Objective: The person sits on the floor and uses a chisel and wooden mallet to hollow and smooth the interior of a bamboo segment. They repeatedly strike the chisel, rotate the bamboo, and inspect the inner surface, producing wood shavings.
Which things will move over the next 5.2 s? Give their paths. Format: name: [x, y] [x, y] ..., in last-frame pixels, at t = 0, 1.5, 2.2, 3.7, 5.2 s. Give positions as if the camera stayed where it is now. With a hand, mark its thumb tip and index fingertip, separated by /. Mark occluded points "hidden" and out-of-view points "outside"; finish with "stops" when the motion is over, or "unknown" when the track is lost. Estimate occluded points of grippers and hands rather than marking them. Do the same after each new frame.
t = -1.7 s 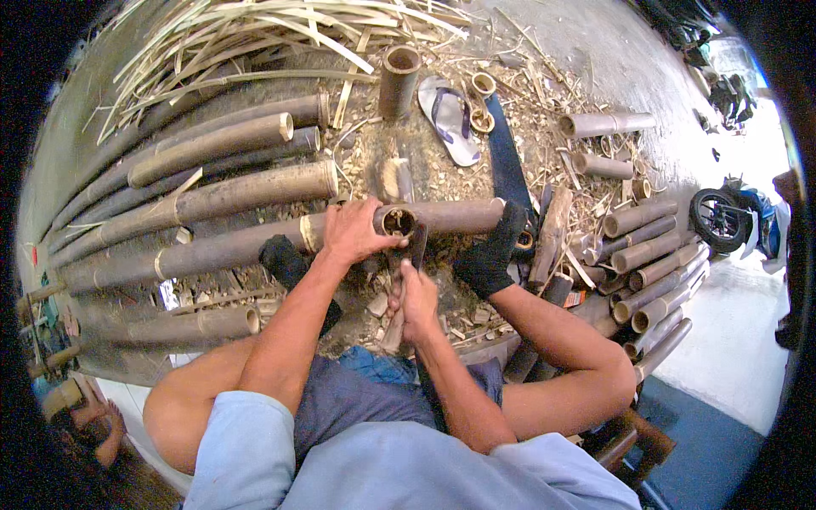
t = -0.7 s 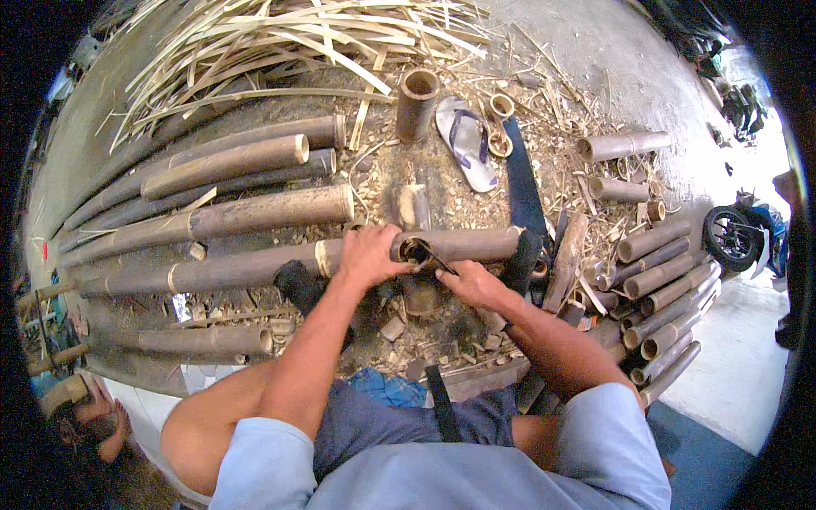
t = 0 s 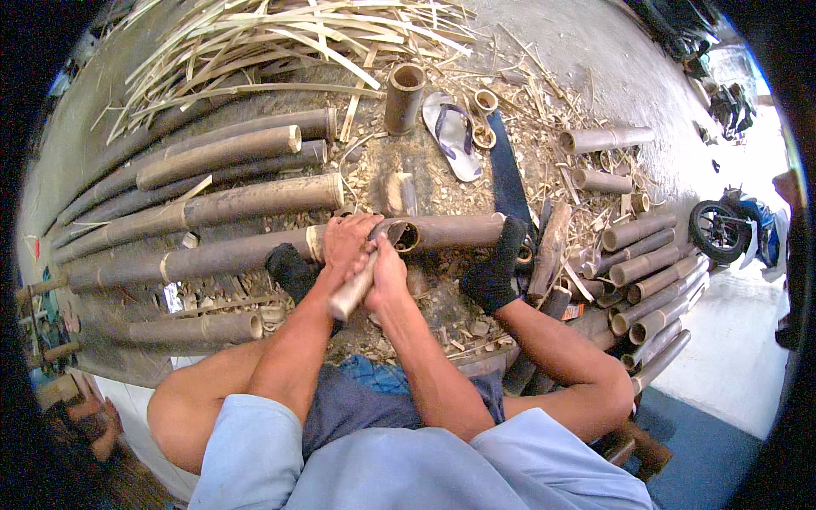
curved knife with pale wooden handle: [367, 268] [459, 249] [435, 101] [407, 180] [422, 181]
left hand: [378, 244]/[376, 216] [364, 263]/[359, 217] [365, 265]/[363, 219] [394, 160]/[418, 197] [417, 188]/[414, 179]
right hand: [381, 231]/[368, 242] [468, 247]/[443, 270] [438, 79]/[427, 89] [385, 127]/[390, 148] [399, 138]/[410, 146]

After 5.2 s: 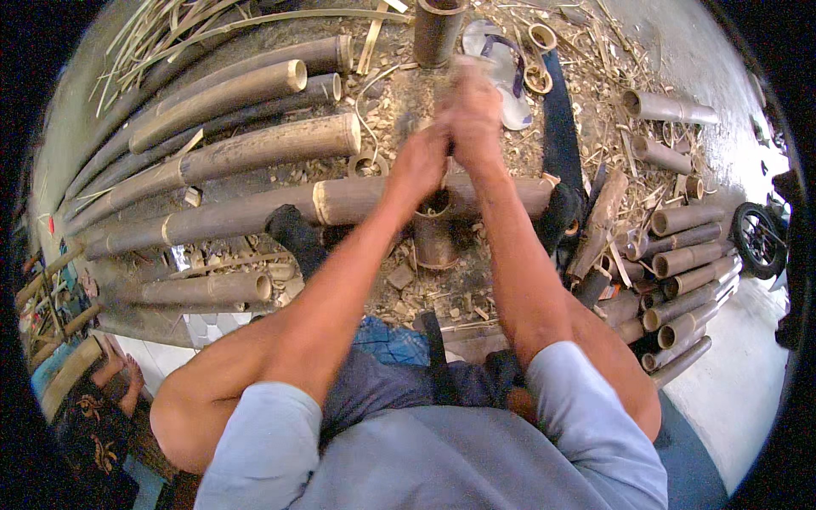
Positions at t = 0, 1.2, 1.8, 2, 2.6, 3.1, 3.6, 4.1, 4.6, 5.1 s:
curved knife with pale wooden handle: [459, 127] [509, 190] [399, 129] [349, 218] [515, 194] [426, 267] [455, 261] [485, 243] [496, 200] [438, 259]
left hand: [451, 135]/[449, 122] [513, 194]/[508, 195] [394, 141]/[409, 162] [389, 210]/[369, 195] [557, 189]/[484, 184] [428, 217]/[419, 167] [447, 214]/[413, 168] [449, 199]/[415, 171] [438, 193]/[417, 173] [414, 225]/[412, 168]
right hand: [430, 73]/[445, 84] [563, 166]/[538, 171] [360, 75]/[371, 100] [282, 223]/[309, 211] [521, 223]/[557, 182] [417, 250]/[417, 256] [445, 250]/[443, 256] [468, 240]/[473, 248] [485, 211]/[488, 204] [425, 269]/[438, 262]

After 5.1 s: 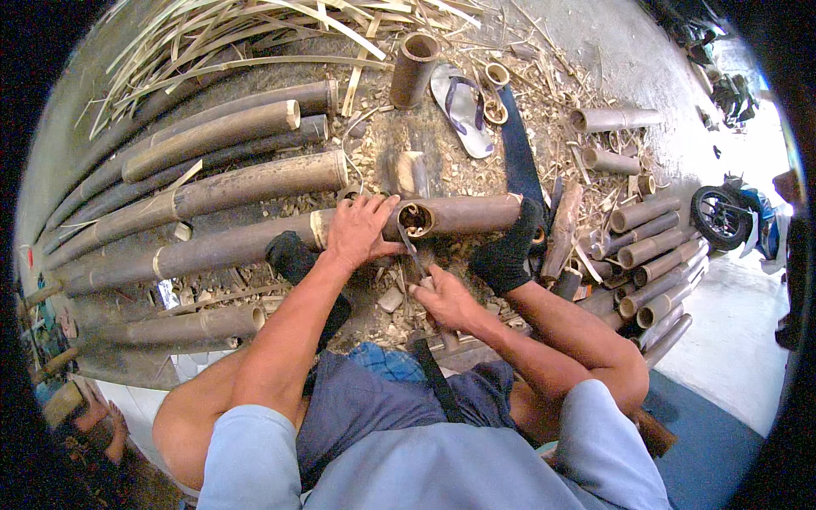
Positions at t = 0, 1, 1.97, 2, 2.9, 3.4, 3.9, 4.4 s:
curved knife with pale wooden handle: [425, 278] [367, 206] [468, 246] [470, 242] [411, 273] [396, 267] [384, 236] [459, 268]
left hand: [399, 250]/[393, 199] [401, 222]/[392, 197] [434, 224]/[401, 205] [433, 222]/[401, 205] [393, 236]/[387, 201] [389, 232]/[388, 201] [391, 215]/[381, 199] [409, 239]/[392, 197]
right hand: [414, 287]/[424, 281] [376, 177]/[367, 180] [448, 256]/[457, 253] [451, 252]/[460, 248] [391, 265]/[390, 278] [384, 250]/[387, 265] [390, 200]/[378, 212] [444, 260]/[445, 270]

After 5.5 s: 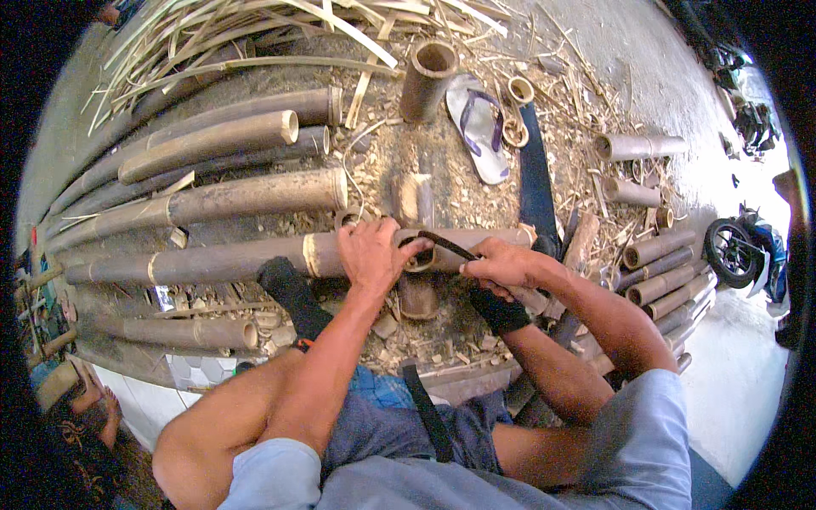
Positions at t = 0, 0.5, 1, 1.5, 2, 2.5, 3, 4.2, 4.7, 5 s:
curved knife with pale wooden handle: [482, 263] [430, 312] [379, 300] [365, 217] [469, 311] [419, 176] [410, 182] [476, 215] [374, 205] [337, 288]
left hand: [428, 246]/[394, 234] [395, 280]/[394, 221] [392, 255]/[396, 225] [395, 238]/[388, 216] [484, 233]/[469, 219] [401, 155]/[431, 198] [393, 175]/[430, 209] [477, 203]/[477, 202] [361, 209]/[379, 205] [372, 269]/[345, 261]
right hand: [463, 270]/[475, 278] [419, 323]/[426, 312] [369, 277]/[366, 290] [385, 193]/[370, 199] [477, 297]/[463, 272] [407, 114]/[399, 129] [368, 147]/[382, 160] [493, 177]/[491, 181] [337, 181]/[343, 170] [310, 297]/[306, 266]

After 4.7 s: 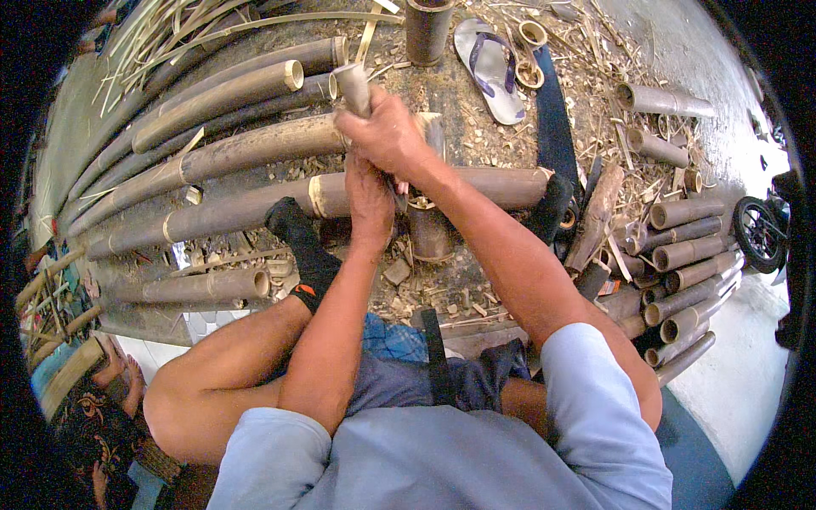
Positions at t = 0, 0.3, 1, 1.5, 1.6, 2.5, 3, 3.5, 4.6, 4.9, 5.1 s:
curved knife with pale wooden handle: [379, 140] [345, 230] [427, 124] [377, 145] [402, 132] [417, 127] [396, 146] [499, 189] [485, 202] [449, 248] [401, 242]
left hand: [364, 144]/[385, 142] [383, 211]/[356, 204] [420, 115]/[411, 106] [363, 151]/[375, 141] [384, 127]/[411, 130] [412, 122]/[405, 117] [394, 165]/[402, 152] [521, 179]/[488, 170] [442, 199]/[409, 161] [414, 214]/[393, 167] [397, 201]/[389, 165]
right hand: [338, 117]/[346, 109] [315, 237]/[313, 207] [412, 80]/[415, 90] [326, 134]/[344, 130] [354, 97]/[375, 100] [389, 81]/[398, 89] [359, 136]/[369, 125] [491, 231]/[521, 190] [470, 216]/[481, 206] [427, 254]/[430, 249] [393, 218]/[383, 234]

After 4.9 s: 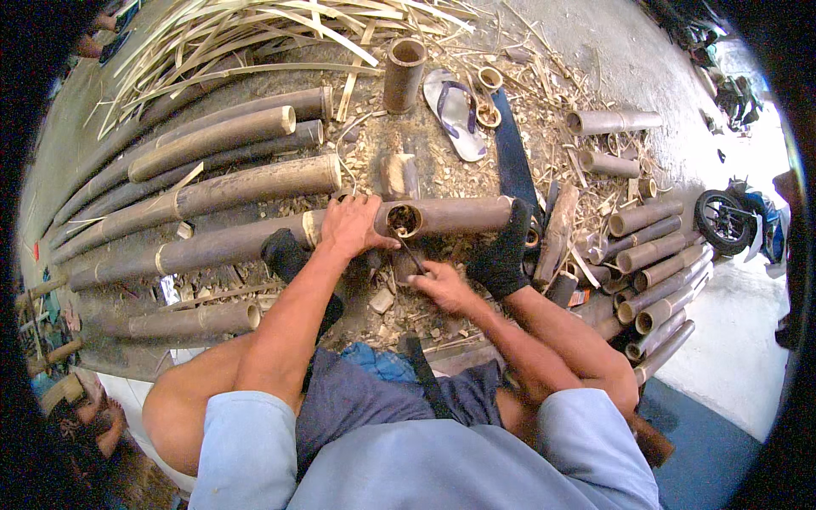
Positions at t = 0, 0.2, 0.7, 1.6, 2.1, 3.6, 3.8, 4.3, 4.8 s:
curved knife with pale wooden handle: [427, 275] [385, 271] [417, 318] [413, 297] stops
curved knife with narrow dark blade: hidden hidden hidden hidden hidden [698, 384] [456, 288] [421, 269] [452, 234]
left hand: [394, 247]/[373, 205] [377, 237]/[369, 204] [395, 245]/[378, 196] [368, 235]/[369, 182] [339, 212]/[340, 172] [380, 241]/[375, 193] [398, 237]/[380, 198] [418, 241]/[382, 205] [418, 222]/[385, 208]
right hand: [409, 281]/[411, 278] [377, 248]/[368, 264] [408, 322]/[423, 310] [679, 381]/[676, 369] [531, 379]/[534, 383] [673, 404]/[673, 379] [448, 269]/[446, 265] [411, 262]/[411, 261] [449, 246]/[451, 240]

